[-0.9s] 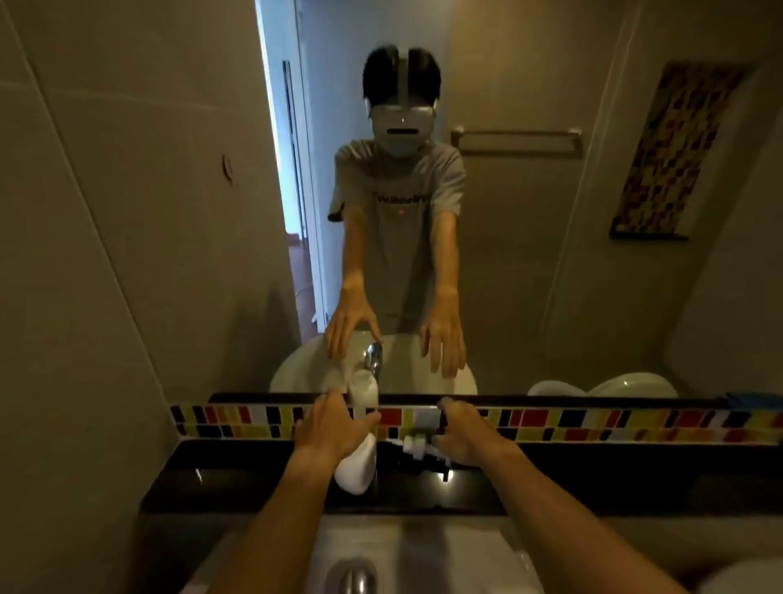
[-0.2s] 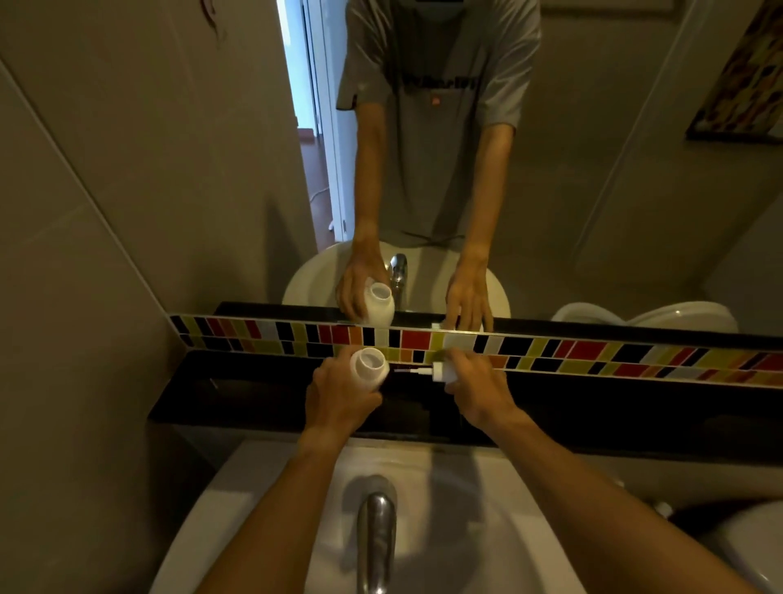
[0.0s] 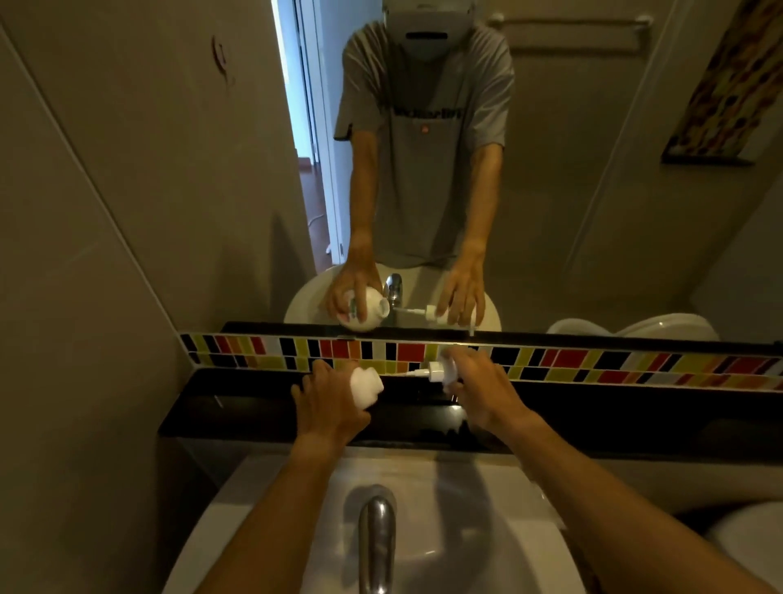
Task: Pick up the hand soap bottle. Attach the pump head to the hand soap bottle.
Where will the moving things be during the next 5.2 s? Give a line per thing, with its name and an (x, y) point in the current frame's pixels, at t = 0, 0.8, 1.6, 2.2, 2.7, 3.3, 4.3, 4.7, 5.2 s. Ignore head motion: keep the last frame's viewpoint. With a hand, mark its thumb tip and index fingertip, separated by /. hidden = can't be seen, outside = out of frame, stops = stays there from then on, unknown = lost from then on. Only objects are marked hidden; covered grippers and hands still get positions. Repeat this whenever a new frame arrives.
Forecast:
white hand soap bottle: (358, 388) (420, 388) (431, 374) (452, 360) (470, 374) (457, 373) (440, 373) (454, 381) (462, 382)
white soap pump head: (440, 371) (448, 324) (435, 283) (495, 289) (496, 280) (475, 279) (454, 280) (465, 281) (472, 281)
left hand: (369, 415)/(354, 369) (451, 376)/(426, 355) (457, 365)/(417, 340) (501, 379)/(445, 328) (493, 354)/(456, 337) (477, 362)/(441, 336) (467, 363)/(424, 330) (473, 368)/(442, 334) (483, 367)/(450, 337)
right hand: (444, 388)/(439, 355) (455, 358)/(443, 349) (475, 311)/(463, 304) (452, 294)/(458, 303) (462, 294)/(459, 302) (452, 296)/(453, 296) (448, 306)/(431, 300) (491, 245)/(447, 254) (487, 240)/(450, 249)

